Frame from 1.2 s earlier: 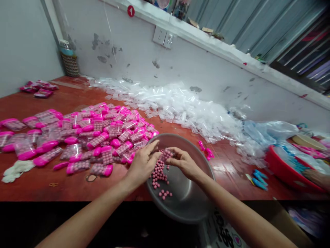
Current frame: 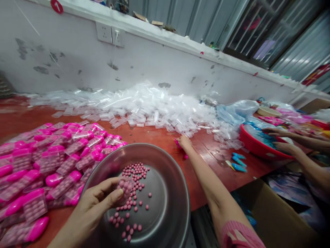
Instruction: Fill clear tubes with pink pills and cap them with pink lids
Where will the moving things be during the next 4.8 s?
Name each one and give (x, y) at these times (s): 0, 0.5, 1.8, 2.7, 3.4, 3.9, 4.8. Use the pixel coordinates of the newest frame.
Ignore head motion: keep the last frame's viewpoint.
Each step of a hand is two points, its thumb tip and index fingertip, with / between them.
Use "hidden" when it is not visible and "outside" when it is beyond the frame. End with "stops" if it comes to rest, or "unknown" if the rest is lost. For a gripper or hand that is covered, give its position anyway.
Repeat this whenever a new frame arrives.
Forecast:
clear tube of pink pills: (124, 189) (123, 191) (117, 192) (117, 192) (117, 214) (115, 199) (103, 178)
pink lid: (177, 143) (174, 141) (148, 195) (135, 183) (128, 212) (123, 185) (113, 168)
pink lid: hidden hidden (151, 207) (136, 205) (136, 204) (136, 203) hidden
left hand: (124, 190)/(128, 179) (123, 191)/(128, 181) (116, 196)/(125, 184) (116, 196)/(125, 185) (119, 219)/(130, 213) (116, 196)/(127, 180) (98, 175)/(108, 159)
right hand: (177, 140)/(179, 138) (169, 145)/(171, 138) (149, 193)/(155, 195) (135, 192)/(132, 174) (134, 220)/(119, 201) (140, 209)/(137, 184) (137, 159)/(132, 156)

